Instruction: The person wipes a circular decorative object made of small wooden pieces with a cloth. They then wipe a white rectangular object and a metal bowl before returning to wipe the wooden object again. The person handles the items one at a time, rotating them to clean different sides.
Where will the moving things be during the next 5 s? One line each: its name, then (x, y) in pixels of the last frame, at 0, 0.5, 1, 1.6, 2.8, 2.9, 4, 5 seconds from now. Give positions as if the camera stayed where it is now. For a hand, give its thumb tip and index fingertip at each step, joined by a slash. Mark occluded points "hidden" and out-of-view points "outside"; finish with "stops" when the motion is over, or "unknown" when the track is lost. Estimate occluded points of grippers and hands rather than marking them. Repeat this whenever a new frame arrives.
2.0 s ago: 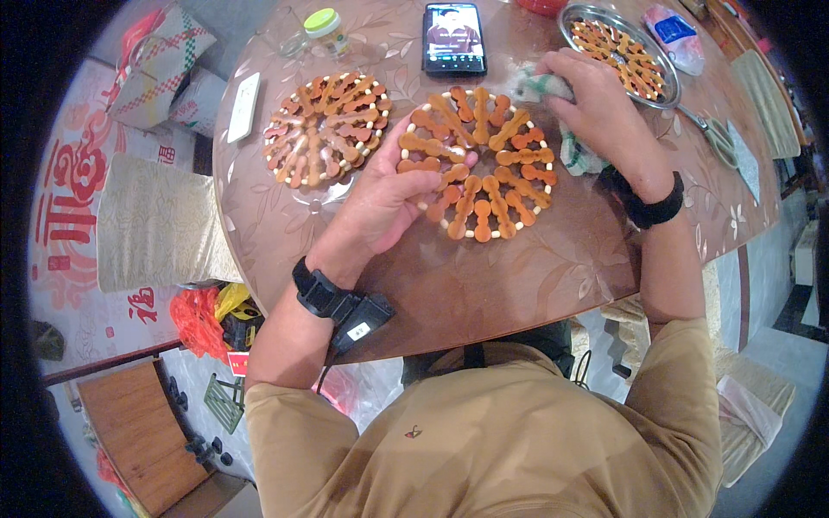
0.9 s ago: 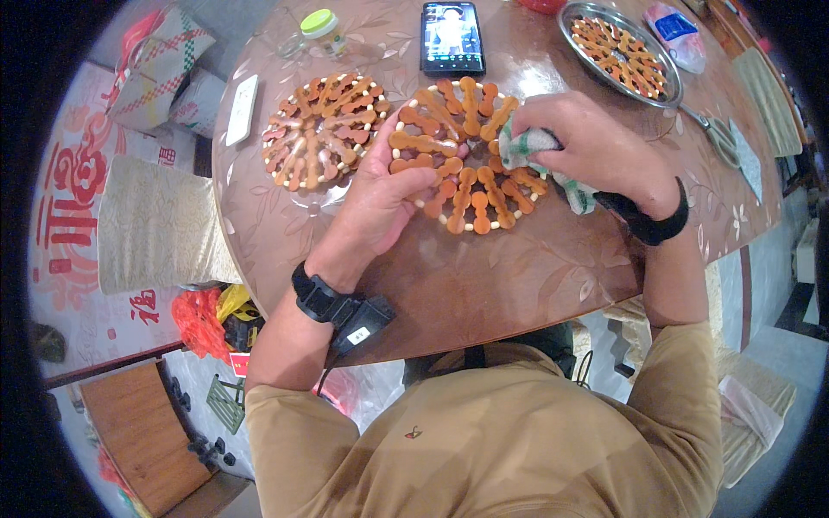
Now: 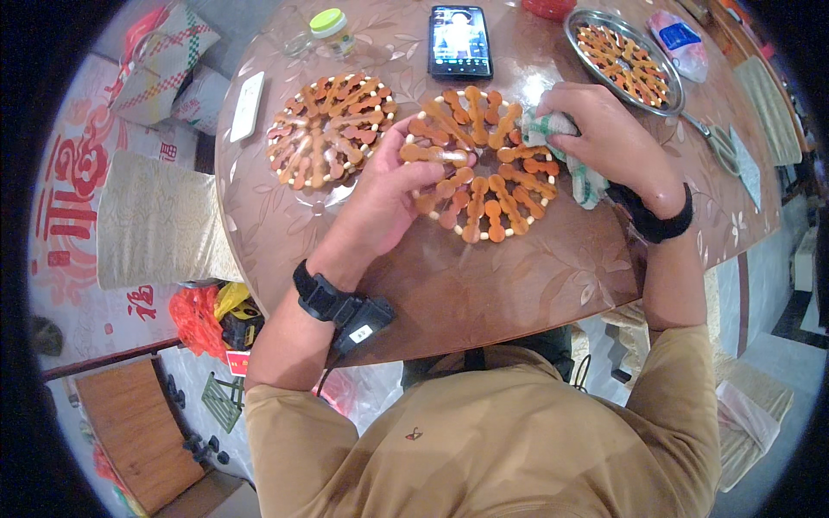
green and white checked cloth: (558, 141) (550, 154) (548, 151) (540, 157) (550, 144) (552, 140) (523, 161) (534, 137)
right hand: (558, 132)/(544, 111) (550, 150)/(535, 131) (551, 149)/(530, 130) (545, 151)/(524, 131) (557, 136)/(537, 115) (559, 133)/(539, 111) (530, 157)/(512, 139) (535, 140)/(522, 114)

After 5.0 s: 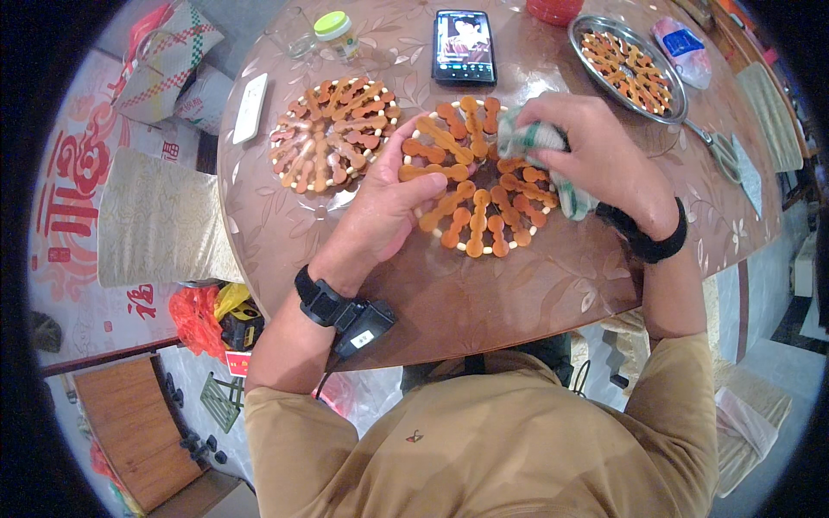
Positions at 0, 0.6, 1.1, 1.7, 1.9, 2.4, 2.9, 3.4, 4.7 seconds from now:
round wooden beaded trivet: (479, 176) (478, 176) (477, 179) (481, 182) (478, 182) (474, 172) (475, 172) (472, 173) (412, 124)
green and white checked cloth: (538, 145) (520, 160) (529, 138) (554, 128) (523, 153) (531, 168) (541, 153) (557, 133) (540, 159)
left hand: (448, 178)/(431, 120) (446, 180)/(429, 122) (449, 181)/(436, 125) (452, 183)/(440, 125) (446, 183)/(433, 125) (440, 176)/(426, 120) (441, 175)/(426, 121) (435, 178)/(420, 123) (376, 121)/(345, 70)
right hand: (539, 148)/(526, 122) (523, 165)/(508, 140) (531, 143)/(518, 115) (559, 117)/(543, 94) (534, 153)/(512, 130) (542, 162)/(522, 142) (551, 147)/(532, 129) (563, 125)/(547, 104) (552, 148)/(534, 129)

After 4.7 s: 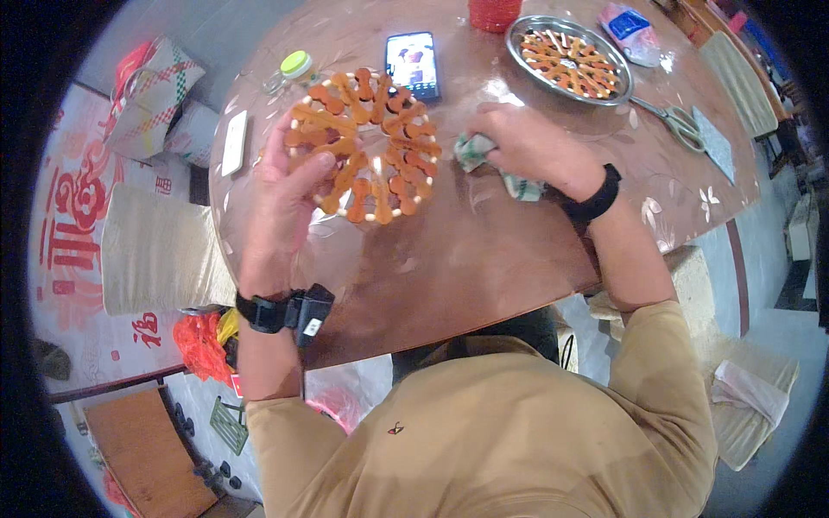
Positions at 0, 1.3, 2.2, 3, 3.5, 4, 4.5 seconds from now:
round wooden beaded trivet: (364, 145) (556, 65) stops
round wooden beaded trivet: (304, 159) (304, 159) (302, 156) (422, 195) (460, 191) (460, 192) (449, 178)
green and white checked cloth: (490, 159) (482, 166) (477, 164) (458, 146) (439, 165) (444, 158) (439, 186)
left hand: (334, 147)/(307, 105) (337, 122)/(332, 84) (287, 173)/(246, 134) (379, 168)/(387, 162) (424, 197)/(434, 149) (427, 198)/(436, 148) (389, 144)/(415, 140)
right hand: (499, 147)/(481, 133) (476, 156)/(454, 141) (481, 154)/(464, 140) (466, 143)/(443, 123) (456, 165)/(426, 144) (458, 159)/(431, 140) (452, 193)/(424, 178)

